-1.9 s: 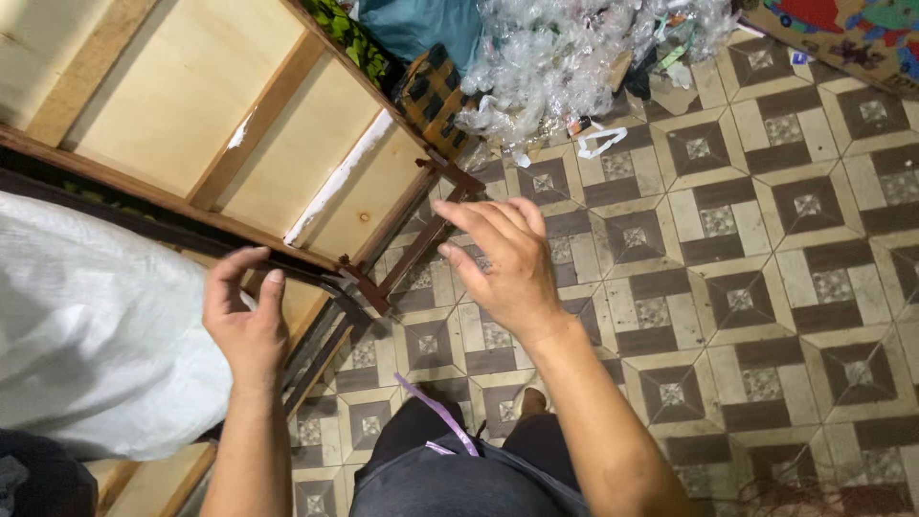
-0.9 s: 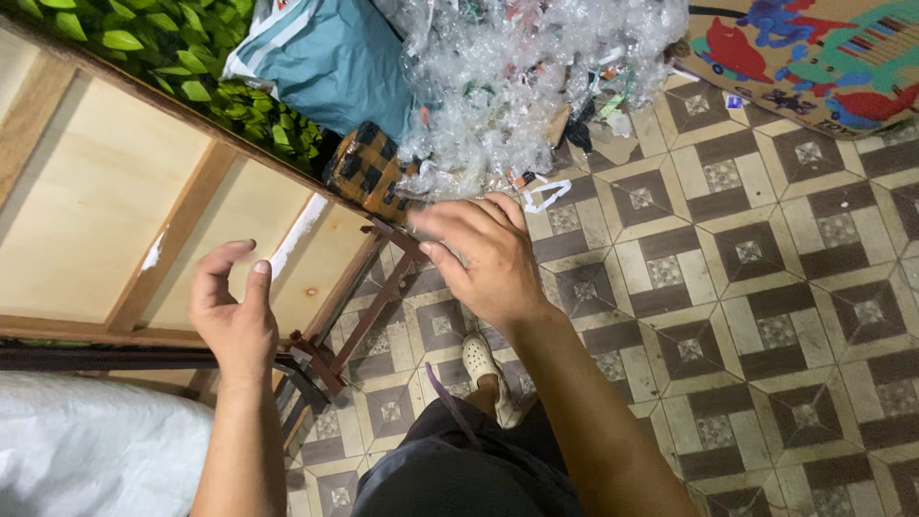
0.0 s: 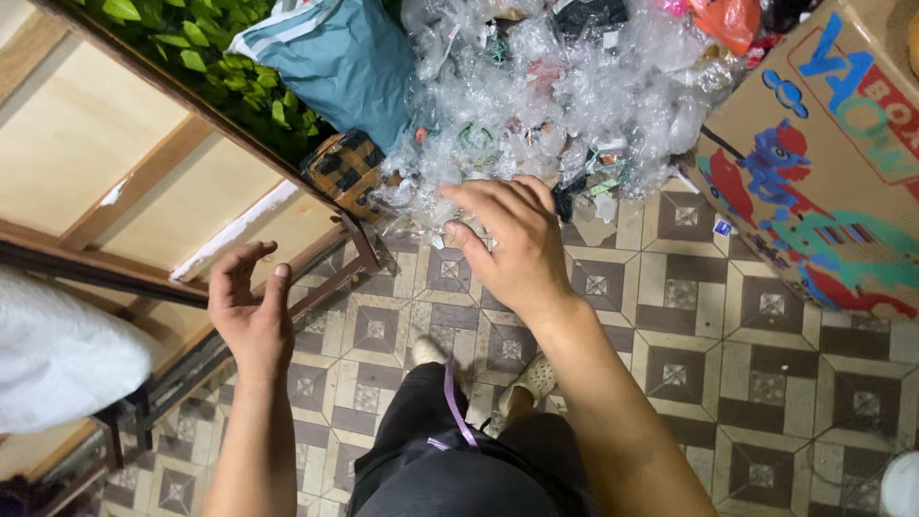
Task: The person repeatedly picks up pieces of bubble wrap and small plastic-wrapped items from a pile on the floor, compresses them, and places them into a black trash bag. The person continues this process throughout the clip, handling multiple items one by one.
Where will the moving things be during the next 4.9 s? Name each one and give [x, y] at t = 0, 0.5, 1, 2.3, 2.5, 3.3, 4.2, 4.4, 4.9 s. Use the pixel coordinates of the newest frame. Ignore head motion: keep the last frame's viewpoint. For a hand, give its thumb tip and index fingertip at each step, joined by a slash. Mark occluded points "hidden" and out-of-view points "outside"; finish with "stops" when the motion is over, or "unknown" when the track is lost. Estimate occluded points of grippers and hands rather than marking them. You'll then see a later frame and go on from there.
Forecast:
left hand: [280, 269]/[256, 255] [343, 160]/[330, 151] [406, 64]/[394, 52] outside outside outside outside outside outside
right hand: [449, 227]/[443, 202] [522, 98]/[518, 65] outside outside outside outside outside outside outside

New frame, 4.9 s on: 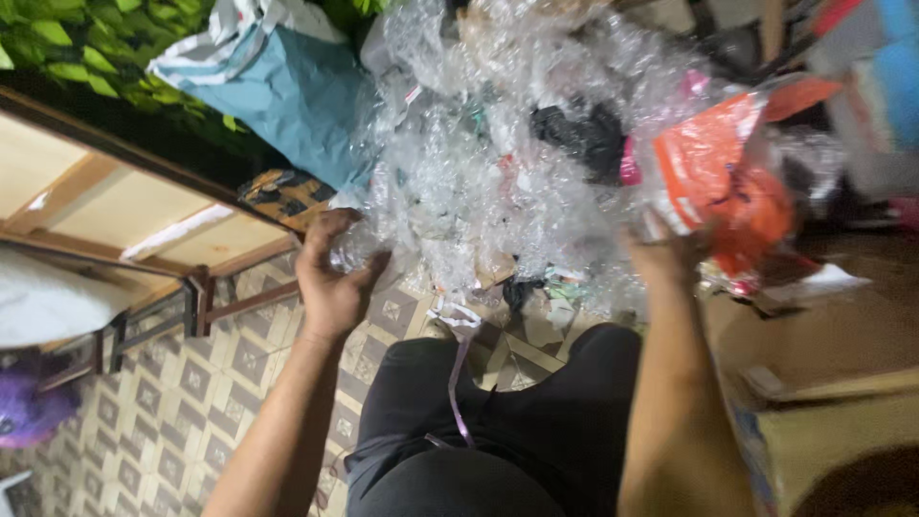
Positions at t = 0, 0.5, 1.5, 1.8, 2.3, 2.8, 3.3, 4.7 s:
orange plastic mailer bag: [725, 180] [702, 141] [156, 453] [128, 482] outside outside outside outside
small wad of clear plastic: [365, 241] [412, 212] [195, 417] [198, 469] outside outside outside outside
left hand: [386, 255]/[358, 226] [425, 245]/[402, 217] [223, 436]/[181, 382] [207, 487]/[184, 408] outside/[168, 465] outside/[99, 495] outside outside
right hand: [627, 226]/[656, 205] [671, 177]/[679, 154] [268, 351]/[255, 322] [216, 391]/[216, 367] outside/[129, 471] [157, 481]/[151, 448] [35, 509]/[43, 468] outside

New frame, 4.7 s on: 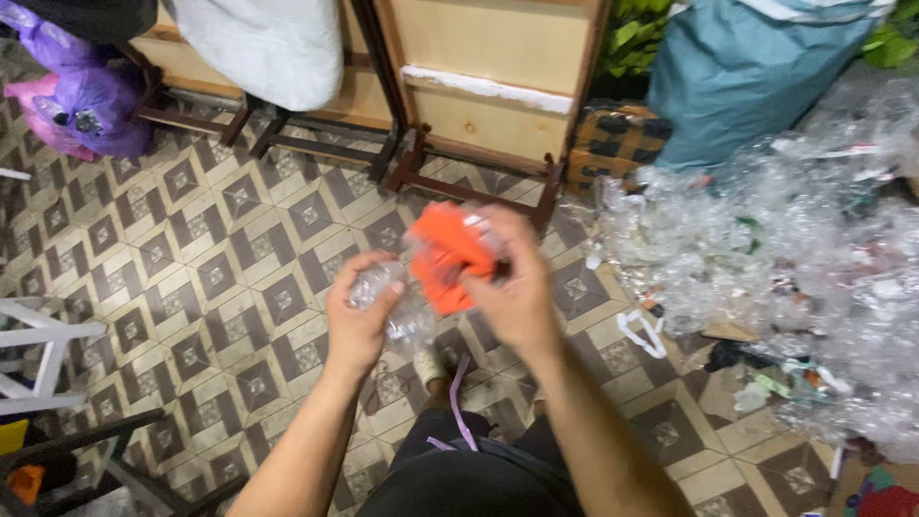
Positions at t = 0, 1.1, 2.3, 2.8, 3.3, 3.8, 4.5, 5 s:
orange plastic mailer bag: [454, 256] [390, 147] [188, 18] outside outside outside outside outside
small wad of clear plastic: [391, 302] [189, 218] [20, 75] outside outside outside outside outside
black trash bag: [93, 17] [93, 17] [93, 17] [93, 17] [93, 17] [93, 17] [93, 17] outside
left hand: [399, 286]/[385, 257] [209, 214]/[134, 166] [53, 78]/[4, 41] [11, 39]/outside outside outside outside outside
right hand: [469, 271]/[482, 212] [368, 154]/[408, 66] [162, 20]/outside outside outside outside outside outside

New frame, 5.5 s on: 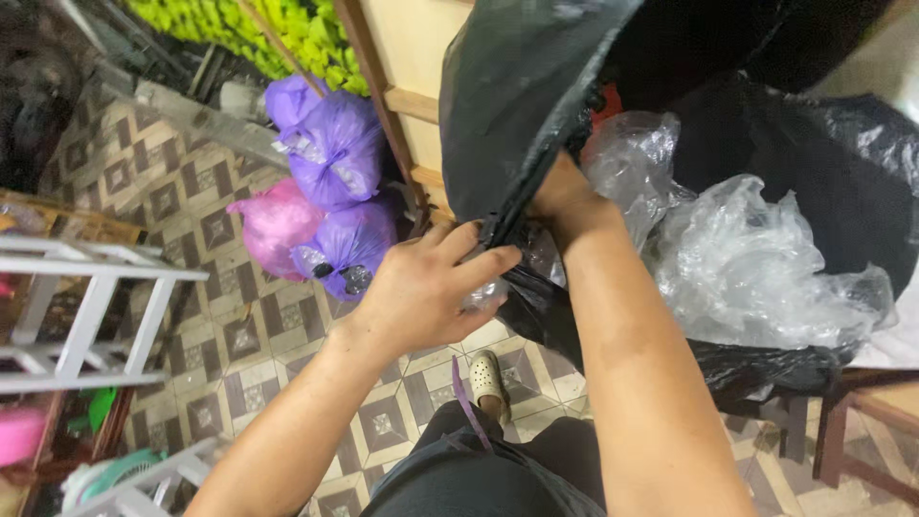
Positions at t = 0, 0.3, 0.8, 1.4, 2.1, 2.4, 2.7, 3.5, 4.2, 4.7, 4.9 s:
small wad of clear plastic: [485, 292] [458, 228] [863, 191] [774, 122] [685, 53] [685, 53] [685, 53] hidden hidden hidden hidden
black trash bag: [646, 187] [662, 204] [662, 204] [610, 149] [647, 184] [602, 177] [559, 193] [614, 226] stops
crumpled whitish plastic wrap: [754, 270] [754, 270] [754, 270] [754, 270] [772, 274] [658, 228] [619, 230] [867, 395] stops
left hand: [493, 296]/[516, 252] [469, 246]/[426, 141] [553, 172]/[531, 54] [488, 223]/[493, 159] [615, 329]/[650, 294] [576, 375]/[569, 368] [545, 346]/[539, 335] [492, 343]/[498, 313] [535, 377]/[536, 352] [688, 500]/[698, 504] outside
right hand: [509, 163]/[513, 139] [663, 183]/[705, 120] [717, 231]/[883, 168] [521, 140]/[538, 82] [746, 264]/[787, 241] [604, 270]/[613, 225] [578, 273]/[586, 232] [679, 431]/[701, 403] outside outside outside

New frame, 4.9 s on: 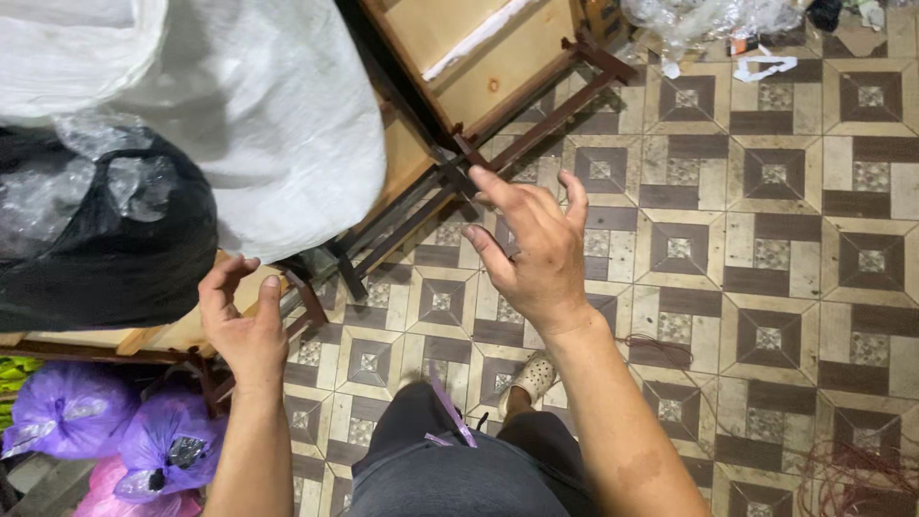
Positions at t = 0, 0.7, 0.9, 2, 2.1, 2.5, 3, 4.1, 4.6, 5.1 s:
left hand: [274, 281]/[247, 267] [476, 162]/[468, 145] [536, 110]/[532, 93] outside outside outside outside outside outside outside
right hand: [468, 232]/[477, 180] [773, 153]/[815, 100] [852, 112]/[898, 66] outside outside outside outside outside outside outside

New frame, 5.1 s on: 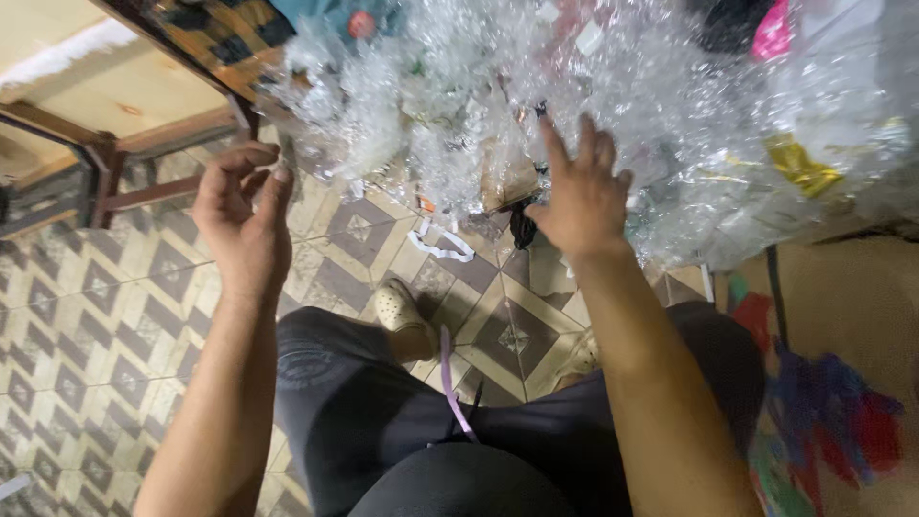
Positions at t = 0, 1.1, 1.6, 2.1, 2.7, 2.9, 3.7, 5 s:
large bundle of clear plastic wrap: [625, 122] [363, 221] [274, 201] [541, 108] [432, 154] [427, 161] [420, 250] [331, 255]
left hand: [284, 174]/[264, 163] [379, 198]/[319, 139] [316, 177]/[275, 146] [353, 202]/[338, 175] [380, 199]/[388, 185] [390, 216]/[384, 175] [292, 428]/[326, 323] [243, 480]/[170, 408]
right hand: [529, 215]/[548, 119] [371, 194]/[364, 144] [565, 153]/[514, 105] [541, 91]/[550, 81] [472, 159]/[478, 142] [475, 160]/[482, 140] [395, 299]/[393, 236] outside/[157, 397]

